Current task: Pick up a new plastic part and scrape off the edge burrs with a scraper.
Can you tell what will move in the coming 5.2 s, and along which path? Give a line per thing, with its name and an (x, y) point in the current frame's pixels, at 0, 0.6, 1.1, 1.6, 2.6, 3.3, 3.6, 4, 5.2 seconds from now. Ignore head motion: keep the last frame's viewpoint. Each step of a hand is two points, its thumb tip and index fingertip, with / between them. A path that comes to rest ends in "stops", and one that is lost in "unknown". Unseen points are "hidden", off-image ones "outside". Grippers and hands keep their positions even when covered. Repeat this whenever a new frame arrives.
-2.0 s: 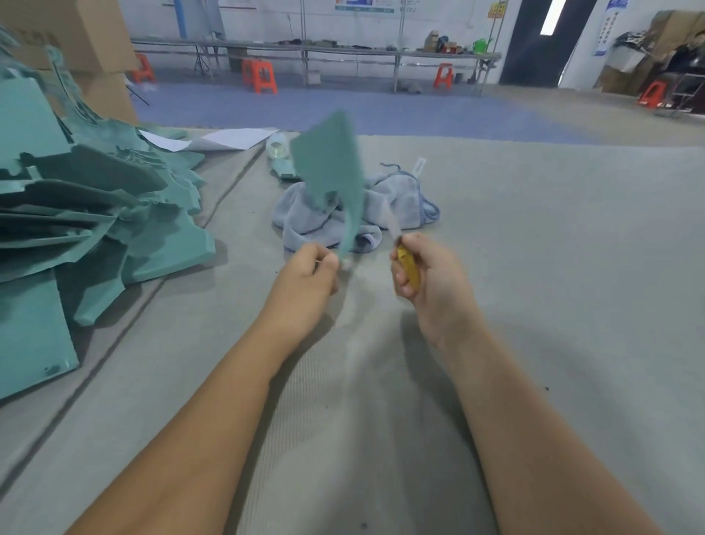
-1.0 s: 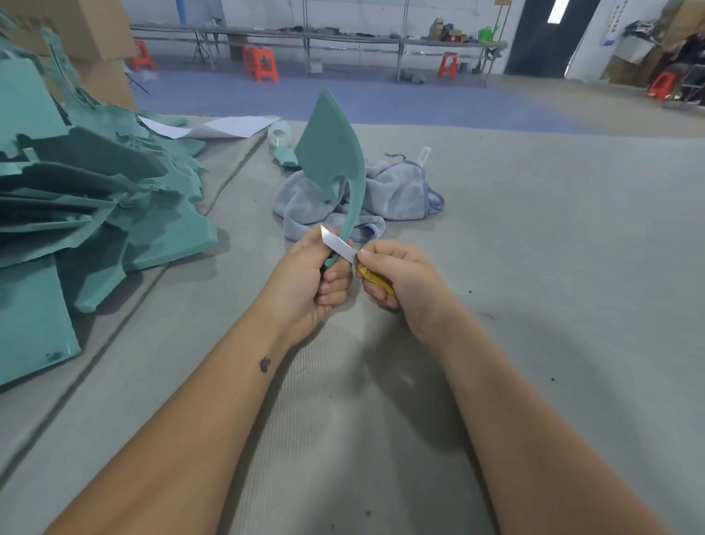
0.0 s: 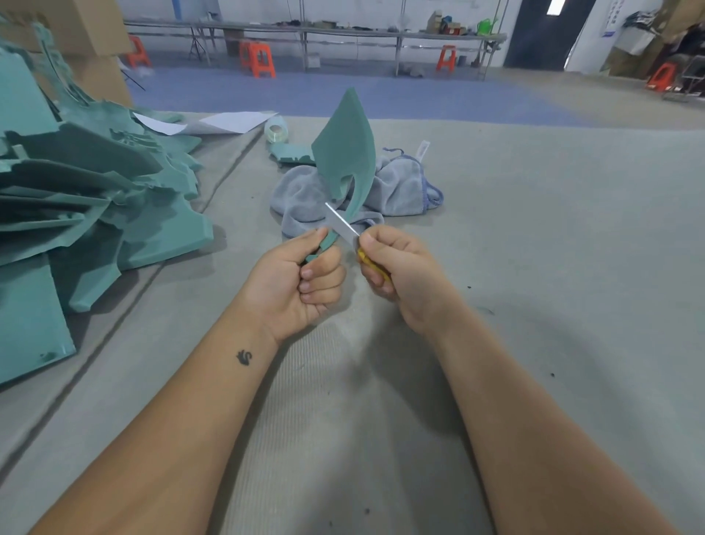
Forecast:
teal plastic part with long curved arm: (346, 152) (353, 153) (358, 161) (376, 186) (387, 192) (398, 194) (397, 202) (384, 194) (369, 207)
yellow-handled scraper knife: (359, 247) (388, 227) (401, 219) (385, 233) (382, 217) (371, 245) (410, 215) (385, 221) (445, 196)
left hand: (328, 233)/(314, 261) (324, 242)/(330, 251) (328, 253)/(332, 268) (361, 269)/(351, 306) (342, 241)/(334, 262) (352, 244)/(330, 269) (352, 246)/(332, 269) (337, 243)/(334, 250) (320, 238)/(332, 230)
right hand: (360, 238)/(369, 259) (390, 223)/(393, 239) (399, 211)/(390, 224) (390, 222)/(381, 240) (372, 217)/(378, 237) (372, 229)/(391, 256) (412, 208)/(437, 234) (391, 206)/(399, 243) (451, 188)/(448, 205)

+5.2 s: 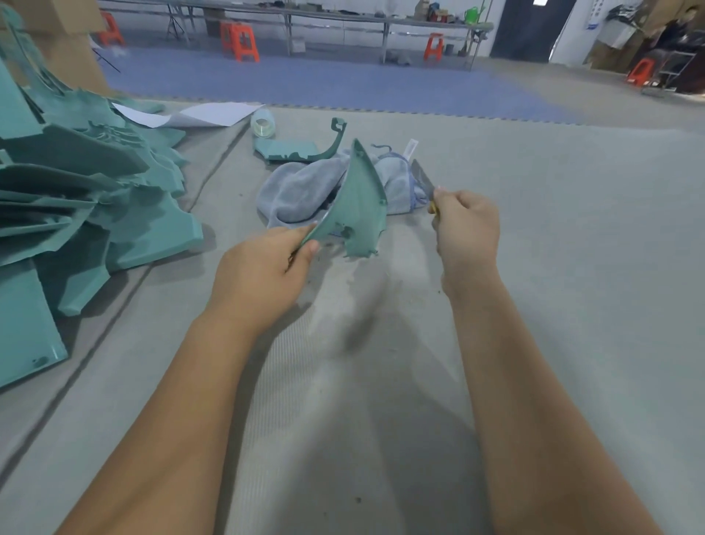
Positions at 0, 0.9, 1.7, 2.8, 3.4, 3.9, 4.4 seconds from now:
teal plastic part with long curved arm: (358, 210) (357, 190) (360, 213) (356, 220) (353, 222) (359, 218) (355, 223)
yellow-handled scraper knife: (431, 199) (341, 226) (414, 182) (382, 192) (366, 204) (391, 183) (377, 194)
left hand: (310, 240)/(322, 232) (315, 233)/(307, 255) (324, 236)/(305, 265) (318, 237)/(300, 275) (320, 241)/(295, 276) (318, 242)/(307, 277) (317, 244)/(302, 272)
right hand: (437, 191)/(433, 208) (337, 218)/(344, 242) (415, 175)/(412, 205) (384, 185)/(381, 205) (369, 189)/(373, 211) (399, 170)/(394, 188) (383, 183)/(381, 203)

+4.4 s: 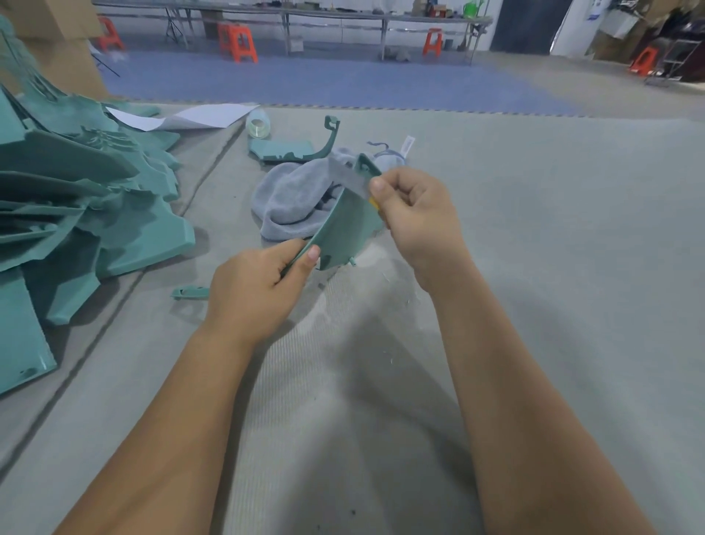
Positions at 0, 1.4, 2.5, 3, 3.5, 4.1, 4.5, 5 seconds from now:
teal plastic part with long curved arm: (348, 224) (351, 222) (359, 228) (360, 223) (355, 194) (378, 213) (332, 178) (276, 225)
yellow-handled scraper knife: (370, 194) (381, 191) (443, 183) (466, 200) (470, 205) (473, 195) (371, 230) (306, 294)
left hand: (310, 247)/(295, 275) (306, 247)/(294, 275) (322, 246)/(302, 275) (303, 264)/(316, 226) (300, 248)/(312, 210) (300, 267)/(294, 217) (224, 209)/(289, 235) (267, 211)/(278, 227)
right hand: (376, 182)/(374, 203) (387, 180)/(384, 196) (403, 184)/(417, 189) (409, 199)/(447, 208) (435, 204)/(449, 216) (429, 203)/(451, 208) (383, 234)/(372, 236) (325, 276)/(307, 278)

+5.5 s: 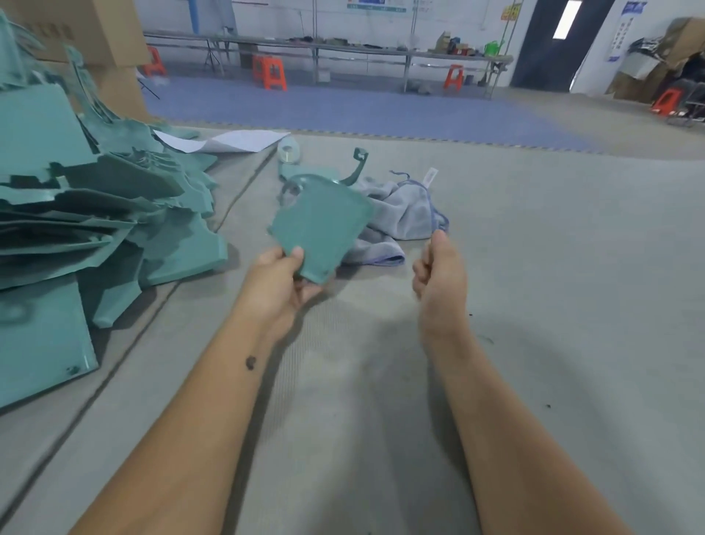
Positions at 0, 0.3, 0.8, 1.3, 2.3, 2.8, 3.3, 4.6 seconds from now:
teal plastic part with long curved arm: (322, 223) (334, 232) (312, 216) (330, 225) (333, 238) (330, 228) (330, 233) (335, 236)
yellow-handled scraper knife: (357, 283) (373, 265) (350, 292) (363, 284) (375, 273) (356, 288) (399, 256) (414, 251)
left hand: (302, 251)/(315, 237) (329, 256)/(333, 247) (308, 240)/(315, 242) (312, 244)/(324, 247) (316, 258)/(329, 256) (309, 251)/(321, 252) (309, 256)/(320, 257) (312, 257)/(323, 259)
right hand: (432, 237)/(423, 263) (362, 257)/(366, 275) (349, 276)/(352, 307) (362, 267)/(367, 297) (375, 261)/(378, 285) (356, 272)/(361, 301) (399, 243)/(398, 269) (412, 240)/(410, 263)

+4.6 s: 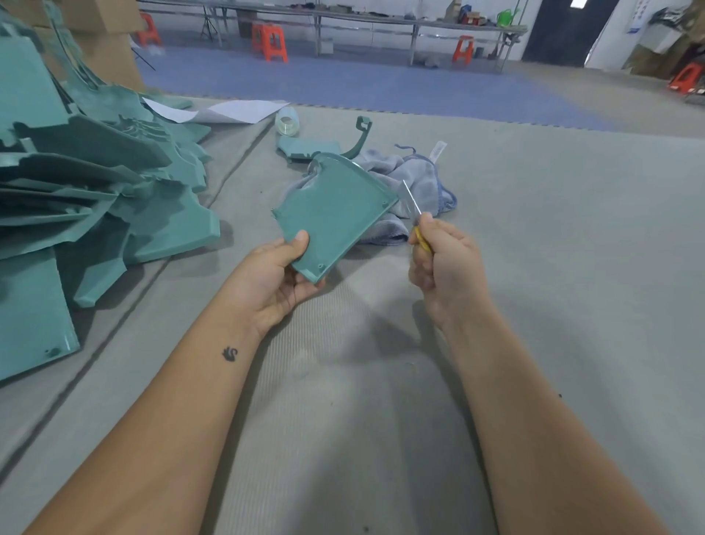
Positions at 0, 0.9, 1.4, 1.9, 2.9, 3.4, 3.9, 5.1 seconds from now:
yellow-handled scraper knife: (419, 229) (428, 230) (425, 227) (417, 223) (371, 246) (396, 231) (364, 244) (365, 242)
right hand: (417, 217)/(414, 242) (434, 217)/(421, 240) (422, 215)/(411, 219) (417, 217)/(414, 225) (374, 243)/(376, 250) (397, 226)/(400, 235) (363, 241)/(368, 249) (364, 244)/(367, 252)

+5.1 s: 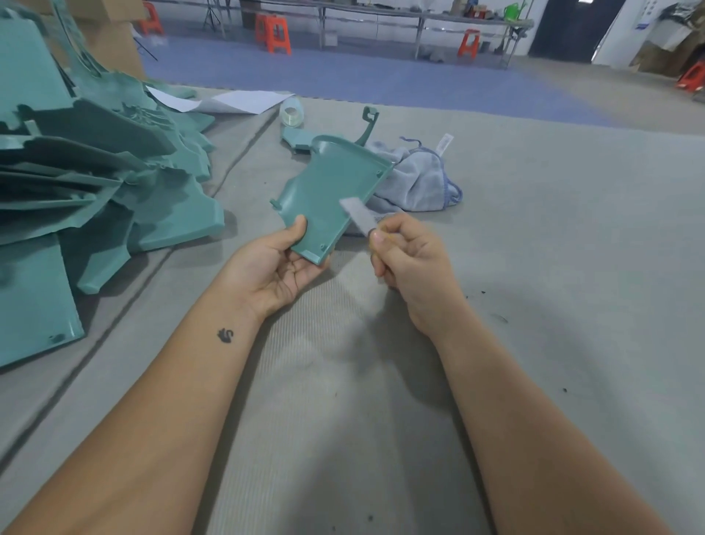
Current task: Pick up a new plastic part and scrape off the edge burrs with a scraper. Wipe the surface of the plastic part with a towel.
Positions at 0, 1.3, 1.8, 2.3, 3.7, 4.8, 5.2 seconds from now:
teal plastic part with long curved arm: (331, 193) (354, 184) (416, 264) (430, 248) (238, 170) (342, 106) (372, 125)
yellow-handled scraper knife: (371, 232) (470, 267) stops
blue-grey towel: (404, 184) (404, 184) (404, 184) (404, 184) (371, 223) (386, 216) (386, 219)
left hand: (308, 221)/(324, 227) (332, 237)/(342, 221) (348, 255)/(353, 282) (366, 341)/(401, 326) (285, 230)/(293, 241) (395, 240)/(378, 284) (407, 295)/(372, 323)
right hand: (369, 235)/(373, 242) (390, 227)/(389, 229) (456, 223)/(442, 219) (468, 224)/(461, 209) (309, 275)/(335, 278) (385, 225)/(385, 234) (396, 221)/(421, 237)

